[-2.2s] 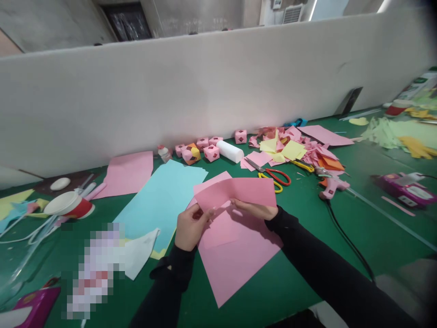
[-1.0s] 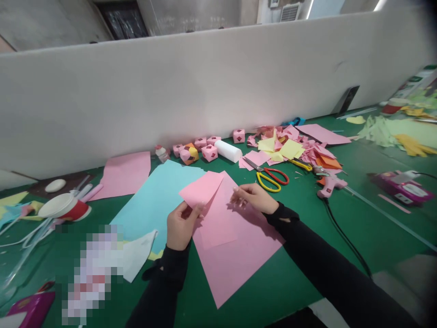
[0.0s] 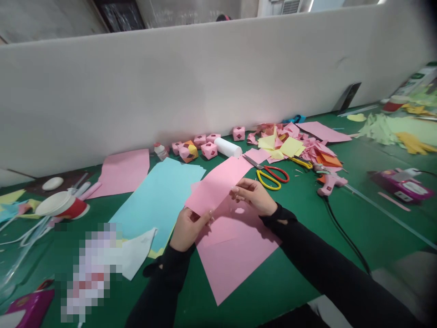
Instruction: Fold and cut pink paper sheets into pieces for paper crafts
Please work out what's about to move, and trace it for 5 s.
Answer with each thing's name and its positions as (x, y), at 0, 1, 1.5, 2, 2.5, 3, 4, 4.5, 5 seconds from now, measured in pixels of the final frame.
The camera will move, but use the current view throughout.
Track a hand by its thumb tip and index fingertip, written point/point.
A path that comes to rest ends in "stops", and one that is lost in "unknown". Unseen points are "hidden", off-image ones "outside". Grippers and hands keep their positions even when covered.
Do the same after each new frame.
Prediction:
creased pink paper sheet: (218, 185) (221, 185) (214, 195) (206, 188) (218, 191) (217, 192) (219, 197) stops
left hand: (216, 209)/(211, 220) (191, 200)/(201, 207) (213, 209)/(216, 221) (199, 200)/(202, 222) (221, 208)/(219, 206) (216, 204)/(215, 207) (220, 211)/(219, 212) (213, 209)/(216, 217) (215, 207)/(216, 216)
right hand: (232, 189)/(233, 192) (228, 193)/(230, 200) (224, 199)/(224, 206) (227, 199)/(223, 205) (221, 207)/(222, 211) (219, 207)/(219, 213) (221, 211)/(221, 216) (220, 214)/(221, 218) (218, 214)/(222, 221)

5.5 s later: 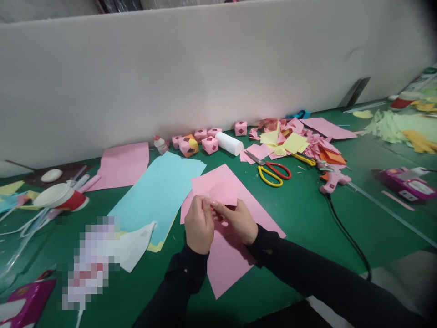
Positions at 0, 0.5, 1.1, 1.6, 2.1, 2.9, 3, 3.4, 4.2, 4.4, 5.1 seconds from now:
creased pink paper sheet: (217, 193) (219, 193) (219, 191) (221, 185) (225, 182) (196, 187) (202, 189) (195, 184) (201, 186) (198, 185) (199, 179)
left hand: (207, 200)/(211, 206) (208, 200)/(212, 207) (210, 201)/(209, 203) (222, 206)/(220, 222) (206, 195)/(216, 195) (193, 190)/(194, 201) (192, 189)/(195, 196) (199, 191)/(208, 187) (209, 198)/(208, 188) (213, 202)/(210, 192) (201, 193)/(209, 189)
right hand: (213, 201)/(213, 212) (215, 202)/(211, 210) (218, 198)/(215, 207) (223, 194)/(224, 203) (223, 195)/(223, 202) (224, 195)/(224, 199) (223, 196)/(226, 199) (218, 205)/(224, 205) (225, 194)/(223, 182) (215, 208)/(221, 179) (228, 195)/(216, 189)

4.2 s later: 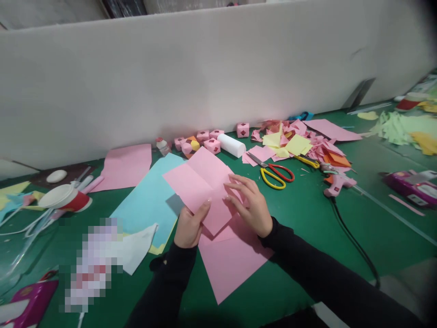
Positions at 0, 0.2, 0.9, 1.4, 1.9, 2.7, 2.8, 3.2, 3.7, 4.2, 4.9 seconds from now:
creased pink paper sheet: (203, 188) (201, 187) (201, 181) (199, 190) (201, 193) (181, 192) (190, 190) (210, 177) (214, 183) (234, 165) (214, 180)
left hand: (212, 200)/(210, 190) (216, 204)/(212, 194) (203, 195)/(212, 191) (194, 191)/(208, 190) (197, 195)/(223, 190) (178, 192)/(212, 189) (187, 192)/(215, 191) (214, 204)/(220, 202) (226, 217)/(213, 187) (212, 205)/(196, 180) (214, 207)/(201, 184)
right hand: (228, 196)/(225, 184) (217, 211)/(224, 181) (230, 197)/(219, 191) (229, 198)/(222, 182) (206, 238)/(202, 200) (222, 205)/(222, 175) (212, 225)/(212, 185) (219, 207)/(231, 173) (224, 204)/(226, 175) (238, 184)/(248, 159) (235, 203)/(233, 172)

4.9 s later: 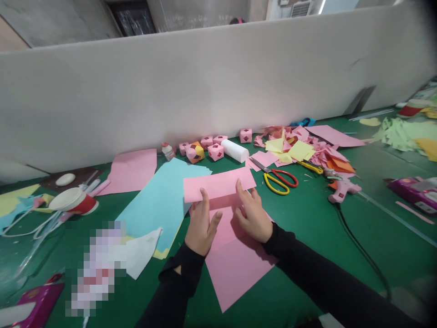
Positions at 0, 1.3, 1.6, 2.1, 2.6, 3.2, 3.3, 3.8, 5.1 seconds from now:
creased pink paper sheet: (219, 185) (218, 196) (211, 190) (210, 200) (225, 208) (223, 207) (222, 203) (216, 204) (233, 236)
left hand: (220, 212)/(206, 188) (194, 193)/(209, 188) (197, 194)/(212, 192) (207, 199)/(208, 185) (228, 219)/(215, 191) (226, 216)/(216, 190) (220, 211)/(211, 189) (201, 205)/(203, 194) (222, 216)/(222, 199)
right hand: (239, 209)/(238, 178) (223, 235)/(214, 201) (223, 237)/(210, 211) (219, 246)/(218, 196) (228, 207)/(229, 211) (227, 206)/(230, 213) (230, 201)/(235, 209) (235, 203)/(244, 210) (236, 190)/(242, 198)

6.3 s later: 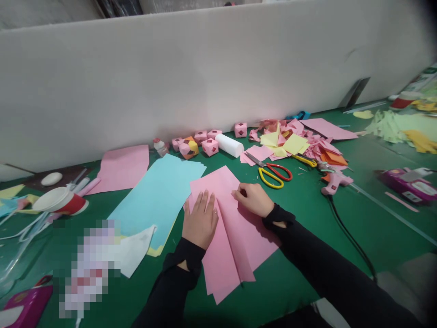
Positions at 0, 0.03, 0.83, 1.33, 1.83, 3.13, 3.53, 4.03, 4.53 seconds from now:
creased pink paper sheet: (224, 237) (224, 237) (227, 234) (228, 234) (228, 231) (224, 223) (224, 222) (224, 215) (224, 213)

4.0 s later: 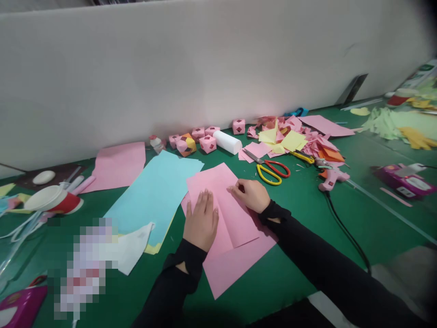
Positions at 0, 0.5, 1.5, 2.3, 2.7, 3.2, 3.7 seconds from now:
creased pink paper sheet: (222, 212) (222, 210) (219, 207) (220, 204) (218, 203) (218, 198) (218, 198)

